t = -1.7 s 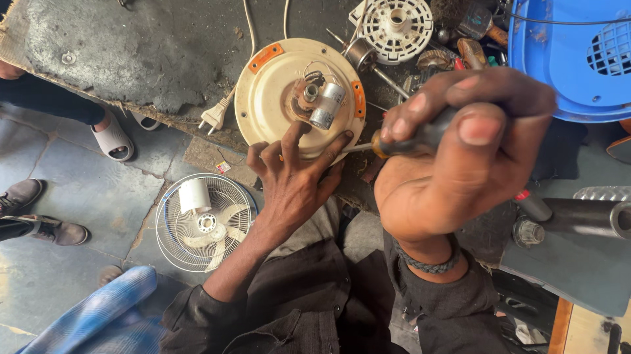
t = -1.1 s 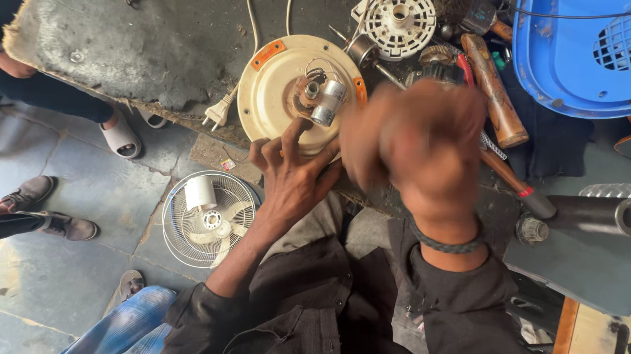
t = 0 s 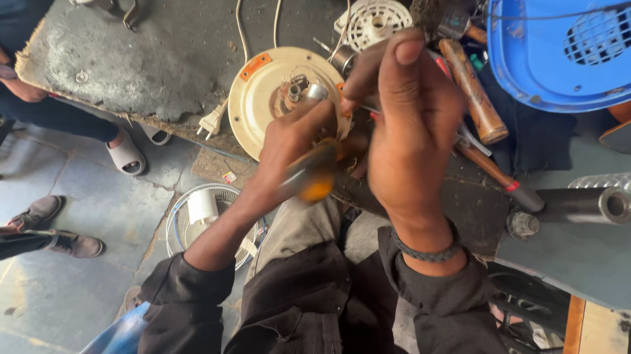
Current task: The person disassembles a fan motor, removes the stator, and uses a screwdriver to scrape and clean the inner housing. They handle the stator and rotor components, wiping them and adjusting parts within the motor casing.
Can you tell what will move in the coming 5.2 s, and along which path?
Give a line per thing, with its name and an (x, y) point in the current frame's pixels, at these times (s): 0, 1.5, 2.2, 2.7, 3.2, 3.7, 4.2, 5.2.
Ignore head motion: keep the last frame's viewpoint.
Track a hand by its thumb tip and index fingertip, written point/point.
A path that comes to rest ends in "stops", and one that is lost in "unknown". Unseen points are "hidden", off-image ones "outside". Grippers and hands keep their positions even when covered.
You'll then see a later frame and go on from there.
screwdriver with black and amber handle: (320, 167) (449, 174) (444, 168) (441, 168) (439, 166) (439, 165) (437, 166) (432, 160)
cream motor cover with copper stator and capacitor: (290, 106) (298, 105) (302, 99) (297, 102) (291, 101) (295, 99) (292, 101) (293, 104)
left hand: (346, 150)/(343, 117) (342, 154)/(318, 151) (334, 151)/(332, 145) (333, 158)/(332, 146) (334, 155)/(321, 144) (342, 152)/(319, 144) (333, 158)/(322, 147) (357, 163)/(358, 145)
right hand: (409, 60)/(359, 88) (507, 193)/(519, 194) (492, 180)/(500, 185) (488, 181)/(496, 184) (487, 179)/(493, 183) (485, 179)/(492, 182) (484, 181)/(492, 182) (463, 174)/(477, 177)

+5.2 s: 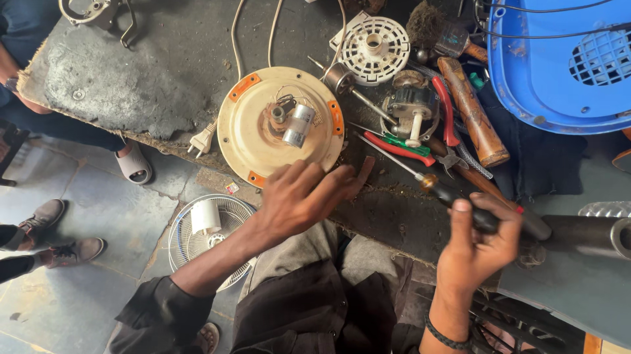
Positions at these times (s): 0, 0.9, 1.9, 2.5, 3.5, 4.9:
screwdriver with black and amber handle: (430, 182) (412, 184) stops
cream motor cover with copper stator and capacitor: (281, 127) (287, 130) (207, 51) (196, 43) (209, 29) (203, 37)
left hand: (347, 186)/(346, 168) (284, 112)/(276, 94) (164, 37)/(179, 36) (164, 34)/(180, 21) (173, 14)/(166, 7) (197, 45)/(137, 14)
right hand: (461, 200)/(477, 203) (437, 195)/(443, 202) (440, 195)/(444, 203) (441, 197)/(442, 203) stops

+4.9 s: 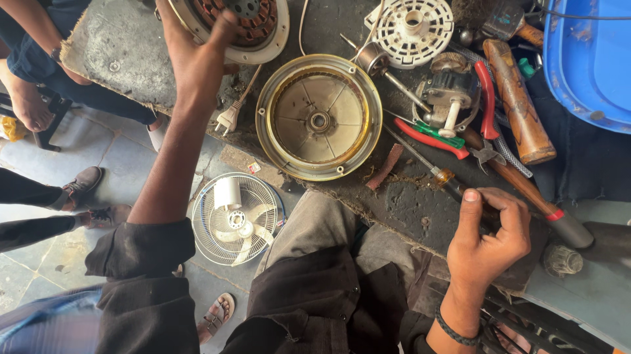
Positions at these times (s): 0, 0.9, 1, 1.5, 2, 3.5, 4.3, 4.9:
cream motor cover with copper stator and capacitor: (233, 12) (217, 13) (214, 13) (211, 9) (214, 7) (212, 15) (224, 1) (224, 1)
left hand: (227, 20)/outside (213, 45)/(171, 20) (210, 46)/(171, 18) (208, 48)/(170, 20) (210, 48)/(174, 20) (197, 45)/(158, 20) (303, 134)/(323, 125) (303, 123)/(313, 113)

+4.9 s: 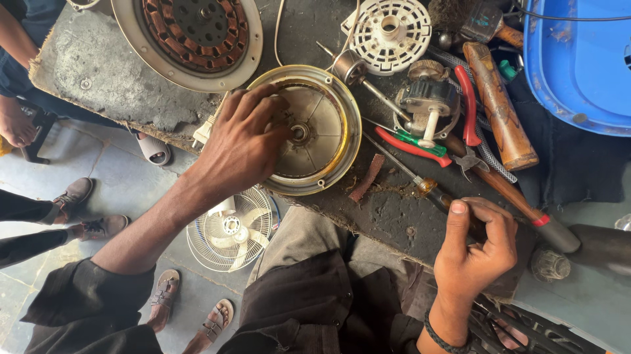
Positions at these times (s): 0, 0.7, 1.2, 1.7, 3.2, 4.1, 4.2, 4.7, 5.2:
left hand: (281, 139)/(291, 127) (284, 144)/(299, 131) (284, 145)/(298, 133) (281, 144)/(300, 133) (278, 144)/(292, 131) (280, 141)/(294, 135) (283, 144)/(302, 137) (279, 143)/(289, 136) (303, 145)/(336, 111)

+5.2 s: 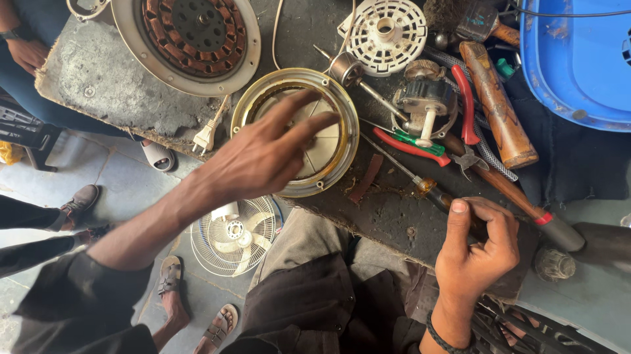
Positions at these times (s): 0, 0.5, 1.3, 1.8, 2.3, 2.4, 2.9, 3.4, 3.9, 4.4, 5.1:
left hand: (300, 147)/(332, 113) (331, 172)/(370, 136) (340, 190)/(371, 138) (344, 190)/(378, 139) (345, 189)/(379, 143) (343, 188)/(377, 140) (341, 173)/(344, 136) (330, 56)/(325, 109) (299, 42)/(317, 96) (270, 47)/(300, 94) (285, 51)/(311, 103)

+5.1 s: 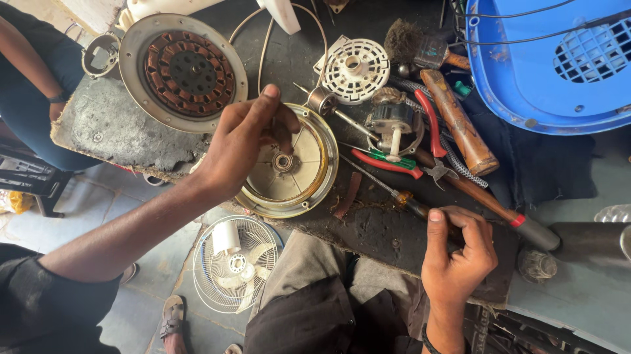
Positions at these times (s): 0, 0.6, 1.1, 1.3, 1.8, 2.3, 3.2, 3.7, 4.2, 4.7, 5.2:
cream motor cover with copper stator and capacitor: (183, 74) (183, 74) (183, 74) (183, 74) (183, 74) (184, 75) (188, 75) (187, 73) (195, 72) stops
left hand: (266, 87)/(292, 129) (360, 309)/(361, 260) (510, 353)/(519, 324) (508, 352)/(533, 333) (269, 108)/(273, 83) (155, 76)/(130, 62) (127, 94)/(142, 77) (127, 100)/(129, 73) (135, 101)/(133, 73) (141, 104)/(139, 77) (139, 103)/(140, 79)
right hand: (434, 210)/(437, 216) (439, 215)/(444, 223) (439, 220)/(444, 224) (441, 220)/(446, 227) (442, 219)/(447, 222) (440, 211)/(447, 218) (316, 169)/(367, 67) (198, 134)/(200, 18) (221, 82)/(138, 78) (222, 99)/(134, 43) (225, 100)/(155, 37)

